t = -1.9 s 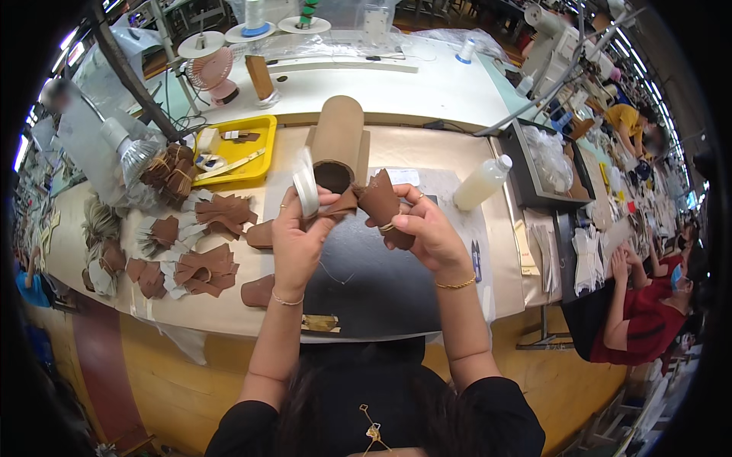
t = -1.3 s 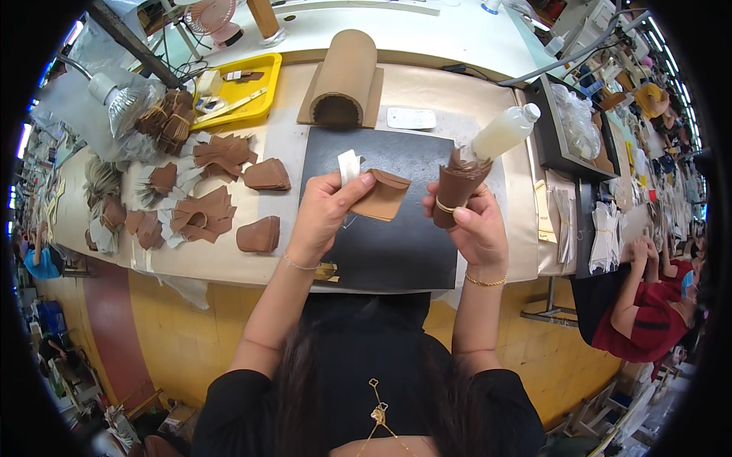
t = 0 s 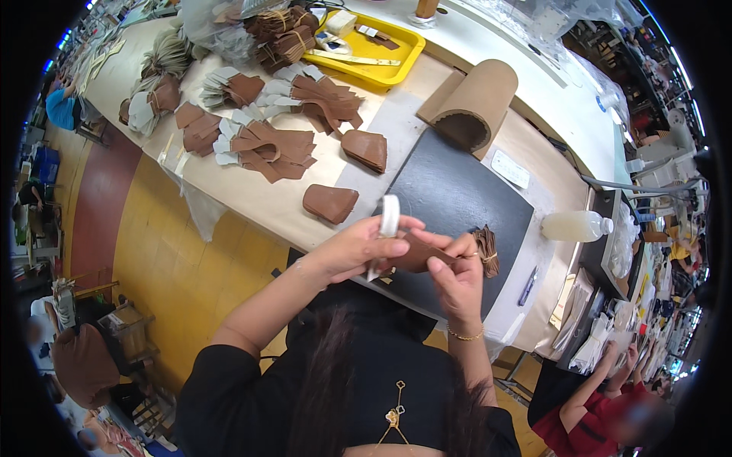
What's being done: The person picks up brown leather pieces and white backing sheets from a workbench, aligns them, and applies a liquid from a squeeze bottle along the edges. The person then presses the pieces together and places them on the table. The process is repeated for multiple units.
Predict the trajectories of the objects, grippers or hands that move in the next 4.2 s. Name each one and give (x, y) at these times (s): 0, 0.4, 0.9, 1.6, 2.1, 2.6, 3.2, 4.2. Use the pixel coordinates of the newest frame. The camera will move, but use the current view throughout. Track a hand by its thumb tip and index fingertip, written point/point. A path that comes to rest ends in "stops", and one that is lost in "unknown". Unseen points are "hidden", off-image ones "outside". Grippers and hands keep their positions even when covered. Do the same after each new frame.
bunch of white strips: (389, 219) (282, 191) (282, 166) (278, 173) (255, 193) (244, 182) (403, 224) (438, 235)
rubber-banded brown leather bundle: (486, 250) (486, 250) (486, 250) (486, 250) (486, 250) (486, 250) (475, 238) hidden
plain brown leather piece: (419, 254) (328, 221) (329, 204) stops
small brown strips with white band: (376, 37) (376, 37) (376, 37) (376, 37) (372, 40) (391, 156) (490, 222) hidden
left hand: (404, 244)/(414, 233) (311, 207)/(306, 205) (314, 194)/(282, 149) (311, 194)/(282, 164) (281, 198)/(269, 178) (267, 185)/(254, 165) (417, 230)/(415, 194) (446, 254)/(448, 220)
right hand: (431, 260)/(445, 257) (340, 218)/(351, 220) (338, 205)/(348, 194) (378, 94)/(385, 95) (384, 46)/(389, 46) (402, 170)/(399, 157) (466, 252)/(494, 238) (622, 294)/(625, 291)

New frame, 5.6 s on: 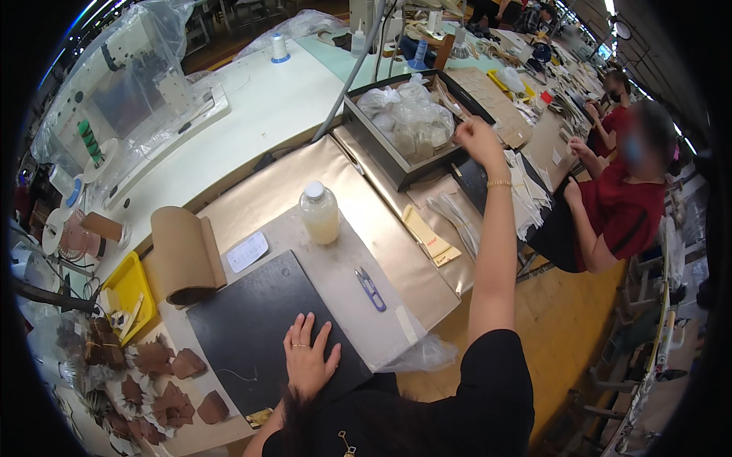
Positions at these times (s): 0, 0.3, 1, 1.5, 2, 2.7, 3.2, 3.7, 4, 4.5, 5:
beige paper sheet: hidden hidden (475, 73) (453, 110) (454, 114) hidden hidden hidden hidden hidden hidden
right hand: (459, 133)/(458, 131) (447, 191)/(439, 179) (487, 89)/(485, 84) (472, 130)/(469, 117) (433, 233)/(441, 222) (296, 451)/(276, 446) unknown

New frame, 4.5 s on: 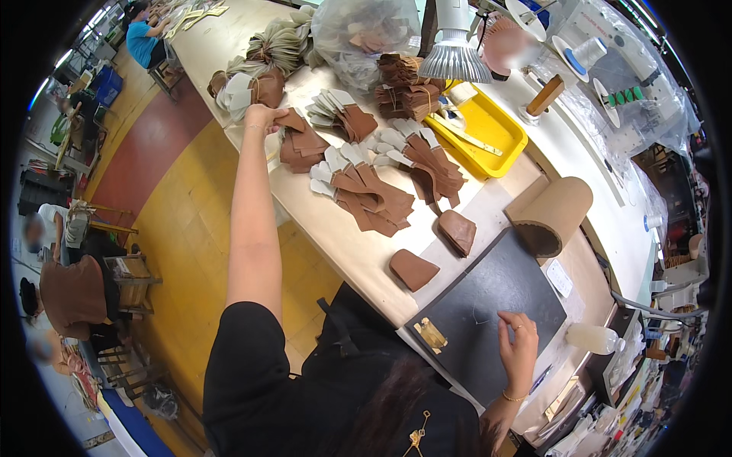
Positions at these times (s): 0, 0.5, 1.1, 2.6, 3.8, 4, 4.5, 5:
stack of brown leather pieces with white tabs: (301, 142) (301, 147) (303, 145) (292, 140) (302, 147) (286, 142) (302, 145) (298, 148)
left hand: (287, 109)/(281, 116) (288, 124)/(287, 124) (301, 138)/(296, 124) (256, 140)/(260, 140) (251, 147)/(247, 137) (253, 128)/(236, 118) (295, 137)/(270, 127) (287, 146)/(262, 138)
right hand: (505, 323)/(504, 316) (495, 324)/(495, 316) (490, 324)/(490, 317) (335, 150)/(336, 144) (294, 123)/(305, 123) (298, 133)/(311, 116) (383, 140)/(387, 132) (355, 193)/(347, 174)

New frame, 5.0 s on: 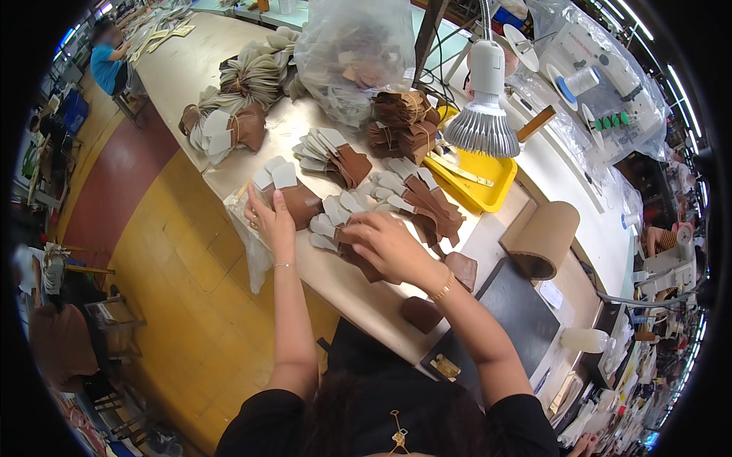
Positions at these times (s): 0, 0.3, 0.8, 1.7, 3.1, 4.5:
brown leather piece with white tab: hidden hidden (273, 178) (450, 346) (492, 341) (266, 166)
left hand: (276, 193)/(248, 185) (284, 173)/(269, 164) (263, 170)/(267, 178) (460, 317)/(443, 332) (479, 339)/(484, 330) (269, 169)/(243, 161)
right hand: (362, 247)/(352, 228) (437, 300)/(432, 284) (450, 313)/(446, 299) (460, 335)/(457, 331) (486, 346)/(498, 346) (463, 350)/(465, 342)

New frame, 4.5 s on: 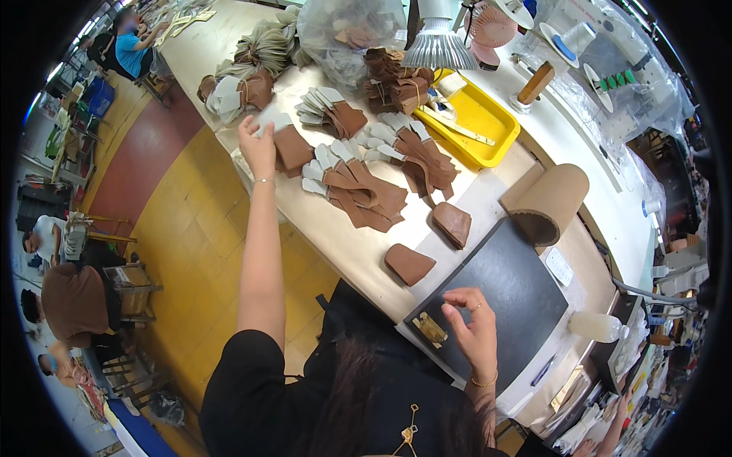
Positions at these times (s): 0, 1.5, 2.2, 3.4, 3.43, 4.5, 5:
stack of brown leather pieces with white tabs: (292, 147) (280, 132) (467, 258) (481, 299) (481, 298) (493, 323) (494, 334)
left hand: (272, 124)/(249, 119) (261, 147)/(286, 136) (473, 263)/(495, 264) (491, 313)/(498, 305) (492, 311)/(497, 302) (500, 345)/(500, 337) (504, 353)/(506, 343)
right hand: (446, 307)/(449, 299) (437, 312)/(439, 302) (482, 346)/(505, 322) (491, 337)/(504, 327) (491, 338)/(503, 328) (527, 348)/(536, 342) (545, 356)/(558, 344)

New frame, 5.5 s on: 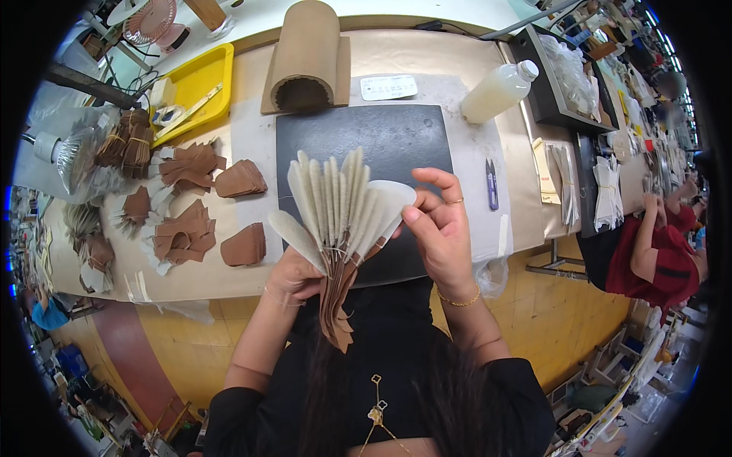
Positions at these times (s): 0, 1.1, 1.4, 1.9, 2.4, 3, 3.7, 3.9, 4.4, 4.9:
stack of brown leather pieces with white tabs: (336, 238) (339, 143) stops
brown leather piece with white tab: hidden hidden (331, 126) (320, 133) (367, 237) (362, 246) (361, 247) (361, 246) (354, 267) (362, 246)
translucent squeeze bottle: (498, 93) (474, 94) (499, 147) (519, 195) (501, 190) (422, 226) (416, 223) (420, 217) (387, 227) (413, 188)
left hand: (325, 261)/(344, 243) (320, 157)/(304, 134) (328, 162)/(318, 150) (313, 159)/(304, 159) (361, 241)/(354, 228) (358, 247)/(359, 238) (358, 246)/(356, 240) (359, 246)/(351, 235) (362, 243)/(342, 225) (361, 242)/(341, 227)
right hand: (406, 208)/(413, 171) (502, 96)/(475, 81) (470, 164)/(490, 123) (506, 205)/(502, 162) (522, 205)/(490, 160) (376, 254)/(402, 199) (368, 243)/(387, 204) (377, 241)/(396, 201) (349, 247)/(368, 206) (368, 210)/(392, 177)

